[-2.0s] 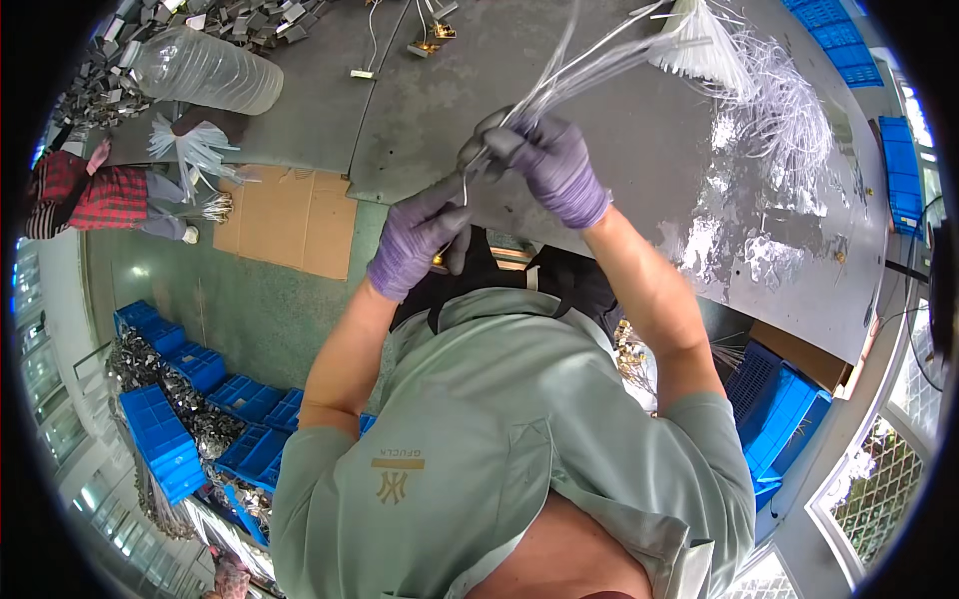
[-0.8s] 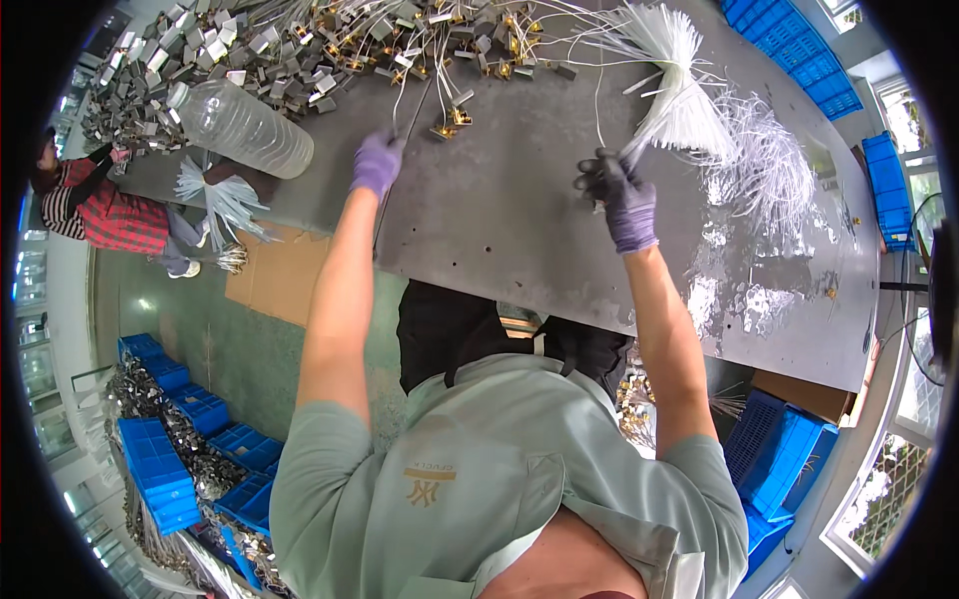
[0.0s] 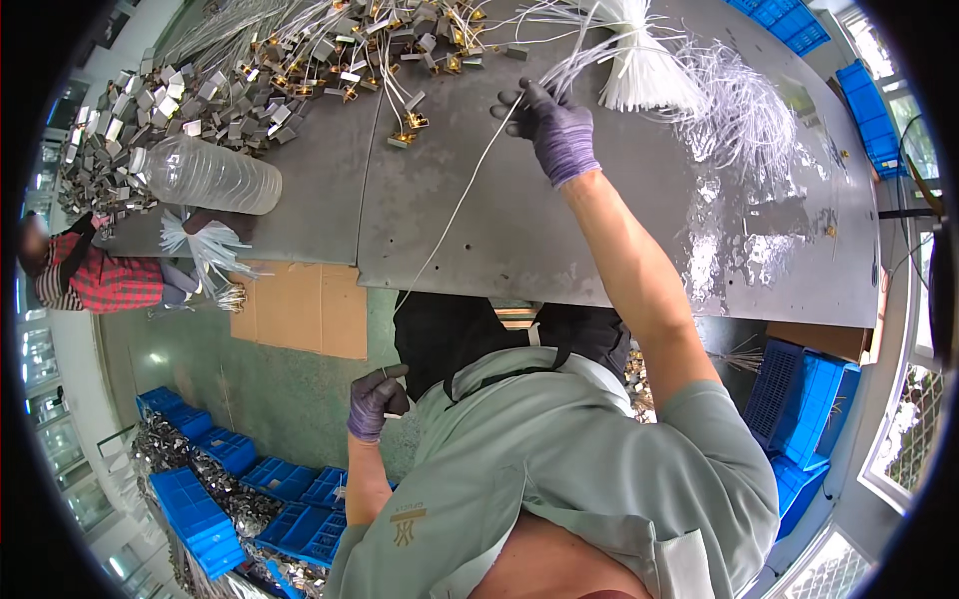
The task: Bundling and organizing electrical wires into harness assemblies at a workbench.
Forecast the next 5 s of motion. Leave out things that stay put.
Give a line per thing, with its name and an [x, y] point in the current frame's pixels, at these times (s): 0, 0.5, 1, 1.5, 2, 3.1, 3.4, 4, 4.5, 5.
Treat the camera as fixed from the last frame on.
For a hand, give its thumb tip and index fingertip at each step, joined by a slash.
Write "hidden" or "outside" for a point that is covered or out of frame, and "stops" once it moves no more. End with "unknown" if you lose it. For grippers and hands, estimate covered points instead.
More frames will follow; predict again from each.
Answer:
bunch of clear plastic sleeves: [572, 64] [618, 73] [591, 57] [500, 129] [576, 90] [439, 111] [480, 66] [523, 38] [517, 108] [459, 135]
white wire with brass connector: [468, 187] [486, 180] [481, 183] [488, 143] [541, 68] stops
white wire with brass connector: hidden hidden hidden [389, 91] [378, 70] [399, 203] [403, 202] [419, 183] [520, 88] [552, 72]
white wire with brass connector: hidden hidden hidden hidden hidden [380, 109] [377, 108] [377, 108] [377, 108] [386, 160]
left hand: [393, 382]/[404, 369] [385, 368]/[375, 333] [413, 324]/[414, 288] [401, 226]/[410, 252] [435, 111]/[406, 101] [394, 360]/[395, 377] [386, 381]/[388, 401] [389, 309]/[388, 340] [471, 138]/[446, 142] [385, 279]/[376, 274]
right hand: [531, 83]/[521, 85] [583, 70]/[572, 74] [548, 82]/[533, 88] [485, 180]/[479, 192] [555, 134]/[558, 134] [418, 141]/[411, 145] [448, 90]/[439, 93] [488, 65]/[476, 70] [505, 136]/[501, 146] [451, 161]/[443, 162]

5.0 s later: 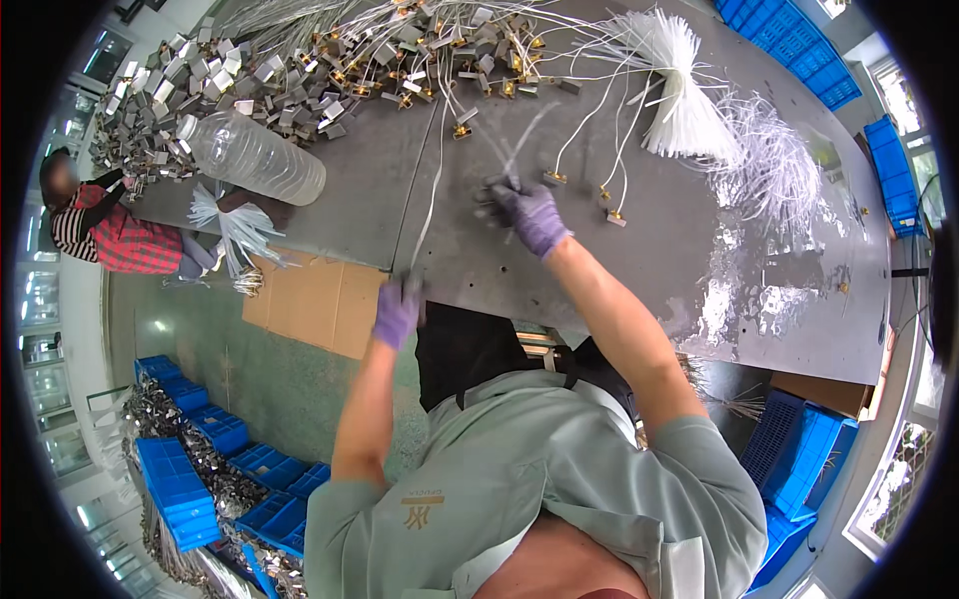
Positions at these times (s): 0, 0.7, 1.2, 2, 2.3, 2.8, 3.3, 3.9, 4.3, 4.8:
bunch of clear plastic sleeves: [509, 159] [600, 107] [581, 123] [558, 197] [551, 220] [529, 159] [611, 112] [630, 119] [619, 122] [591, 217]
white wire with brass connector: [437, 172] [496, 209] [517, 203] [618, 131] [618, 131] [618, 131] hidden hidden hidden hidden
white wire with brass connector: hidden [450, 70] [450, 70] [444, 68] [439, 75] [399, 182] [502, 211] [515, 212] [520, 208] [550, 145]
left hand: [417, 286]/[409, 281] [394, 356]/[400, 377] [423, 328]/[446, 310] [485, 122]/[445, 97] [451, 151]/[434, 135] [375, 306]/[378, 284] [404, 377]/[390, 345] [397, 369]/[382, 335] [433, 334]/[430, 292] [509, 198]/[517, 195]
right hand: [499, 182]/[490, 182] [565, 118]/[557, 119] [556, 148]/[550, 161] [632, 152]/[613, 160] [560, 242]/[564, 237] [524, 197]/[511, 191] [575, 119]/[551, 123] [608, 129]/[582, 135] [574, 141]/[559, 148] [512, 196]/[514, 211]

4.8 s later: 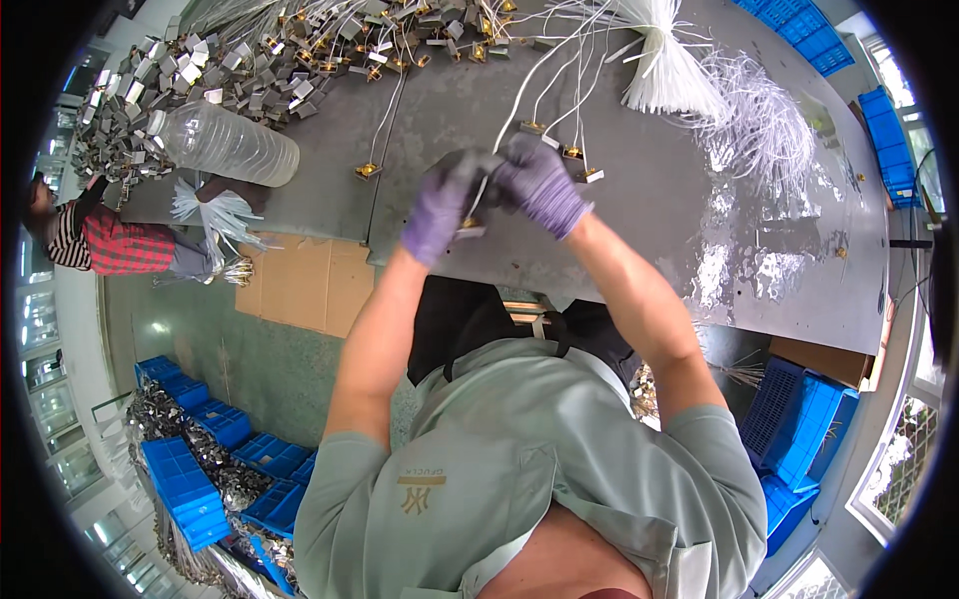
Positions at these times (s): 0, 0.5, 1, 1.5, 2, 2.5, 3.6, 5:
bunch of clear plastic sleeves: [566, 174] [545, 255] [579, 81] [604, 81] [561, 126] hidden hidden hidden
bunch of clear plastic sleeves: hidden hidden hidden hidden hidden hidden [763, 152] [621, 155]
white wire with brass connector: [517, 102] [555, 76] hidden hidden hidden hidden hidden hidden
white wire with brass connector: [393, 99] [387, 109] [476, 199] [486, 183] [491, 204] [510, 178] [552, 82] [552, 82]
left hand: [476, 160]/[488, 157] [367, 186]/[370, 194] [395, 338]/[397, 362] [385, 324]/[390, 350] [406, 307]/[403, 336] [429, 276]/[425, 311] [361, 241]/[354, 228] [471, 68]/[464, 34]
right hand: [480, 158]/[485, 174] [545, 203]/[541, 196] [545, 109]/[534, 106] [586, 101]/[575, 105] [507, 176]/[502, 186] [517, 171]/[512, 173] [752, 155]/[768, 173] [628, 214]/[627, 208]

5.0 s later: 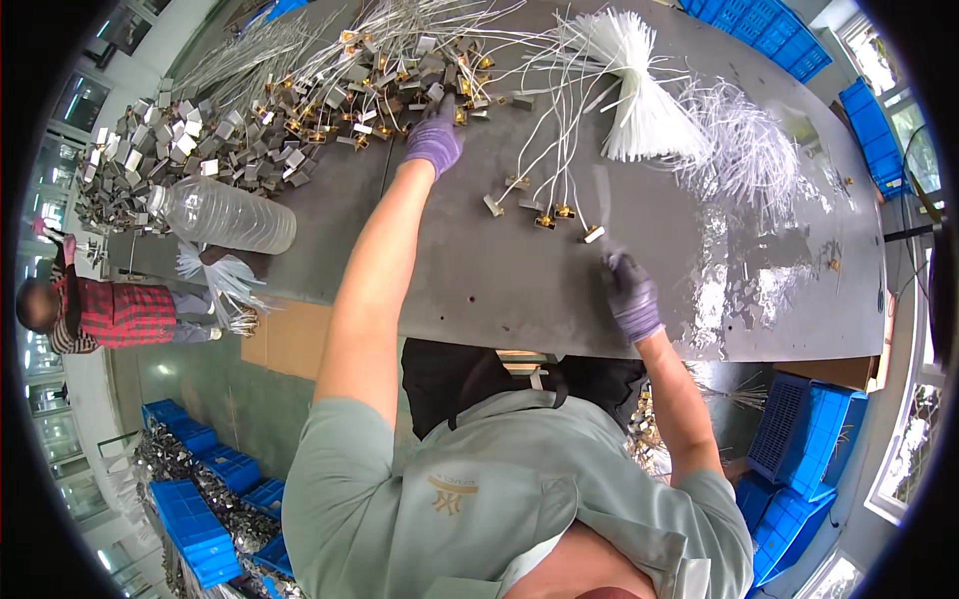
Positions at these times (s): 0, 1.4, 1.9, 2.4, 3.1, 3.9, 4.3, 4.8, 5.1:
bunch of clear plastic sleeves: [605, 210] [597, 133] [443, 202] [622, 135] [654, 192] [630, 122] [637, 119] [586, 152] [567, 159]
white wire with brass connector: [457, 60] [493, 239] [491, 199] [573, 143] hidden hidden hidden hidden hidden
white wire with brass connector: hidden hidden hidden hidden [490, 135] [506, 243] [513, 239] [507, 242] [521, 218]
left hand: [458, 130]/[450, 96] [400, 386]/[400, 364] [449, 273]/[445, 275] [538, 198]/[515, 178] [431, 224]/[434, 228] [381, 381]/[390, 401] [375, 377]/[385, 395] [399, 363]/[408, 385] [424, 314]/[433, 348]
right hand: [615, 267]/[614, 262] [574, 155]/[564, 157] [471, 252]/[471, 253] [618, 157]/[612, 167] [627, 219]/[618, 214] [606, 136]/[596, 132] [630, 134]/[617, 130] [551, 181]/[542, 186] [533, 190]/[523, 202]

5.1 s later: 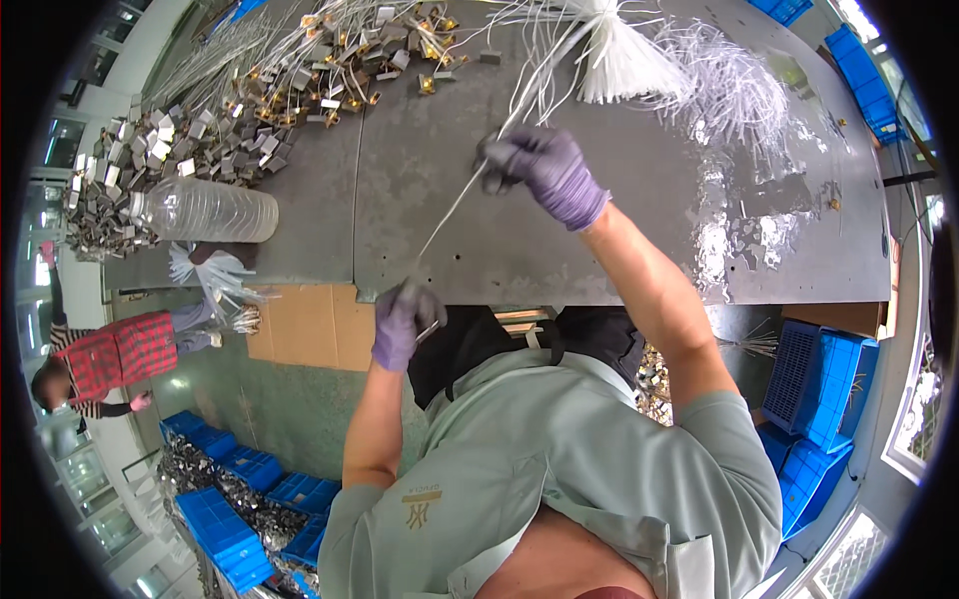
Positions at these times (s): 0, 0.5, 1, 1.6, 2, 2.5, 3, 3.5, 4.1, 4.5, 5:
bunch of clear plastic sleeves: [530, 97] [551, 112] [565, 124] [528, 98] [576, 69] hidden hidden hidden hidden hidden hidden
bunch of clear plastic sleeves: hidden hidden hidden hidden hidden hidden hidden hidden [701, 151] [703, 146] [751, 157]
white wire with brass connector: [487, 162] [518, 101] [540, 118] stops
white wire with brass connector: hidden hidden [458, 57] [456, 183] [461, 198] [475, 182] [496, 109] [516, 86] hidden hidden hidden
white wire with brass connector: hidden hidden hidden hidden hidden hidden hidden hidden [490, 18] [464, 62] [417, 152]
left hand: [406, 278]/[420, 313] [478, 149]/[453, 129] [434, 137]/[421, 125] [383, 349]/[390, 347] [371, 348]/[368, 329] [430, 304]/[437, 264] [468, 166]/[481, 161] [374, 262]/[370, 251] [500, 73]/[496, 54] [440, 142]/[428, 121] [333, 277]/[335, 277]
right hand: [498, 133]/[490, 148] [507, 148]/[507, 151] [550, 178]/[541, 177] [495, 120]/[488, 114] [564, 84]/[553, 84] [469, 205]/[473, 200] [490, 152]/[491, 169] [717, 121]/[732, 136] [687, 196]/[693, 200] [697, 190]/[704, 190] [721, 178]/[718, 169]

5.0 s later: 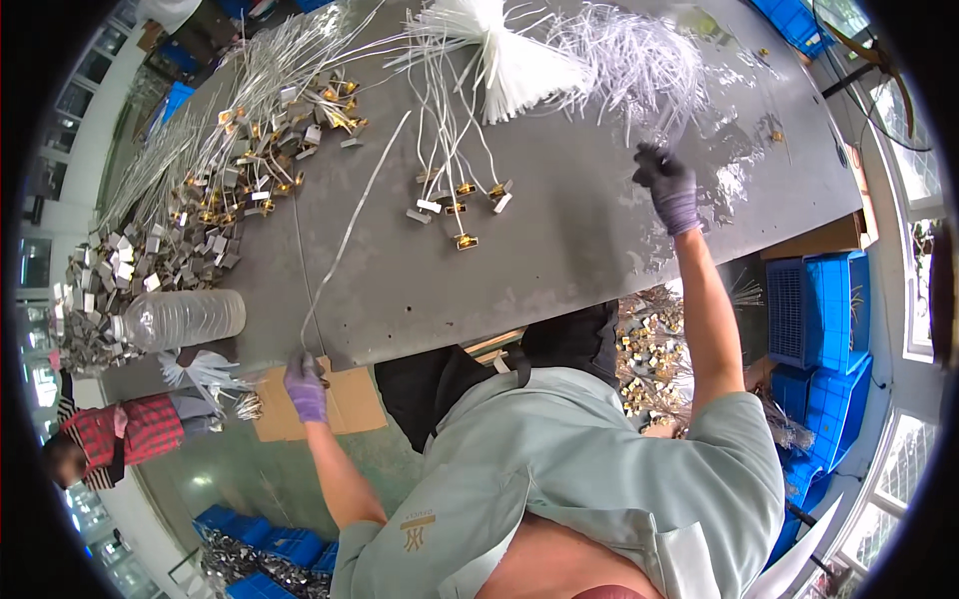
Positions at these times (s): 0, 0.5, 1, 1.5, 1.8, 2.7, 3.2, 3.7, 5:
bunch of clear plastic sleeves: [667, 123] [605, 94] [588, 84] [555, 93] [474, 110] [377, 163] [531, 188] [421, 195] [458, 64]
white wire with brass connector: [354, 217] [491, 240] [453, 242] [452, 258] [443, 234] [400, 143] [442, 129] hidden hidden
white wire with brass connector: hidden hidden hidden hidden hidden hidden [326, 122] [327, 228] [375, 242]
left hand: [308, 354]/[311, 353] [394, 368]/[400, 377] [373, 376]/[387, 385] [382, 380]/[393, 388] [398, 343]/[406, 332] [364, 172]/[381, 172] [364, 171]/[354, 168] [358, 334]/[355, 327] [369, 418]/[358, 394]
right hand: [643, 154]/[638, 147] [566, 115]/[555, 114] [548, 103]/[540, 104] [523, 118]/[514, 120] [455, 155]/[450, 167] [412, 196]/[421, 202] [558, 190]/[557, 180] [434, 225]/[427, 221] [425, 85]/[420, 92]

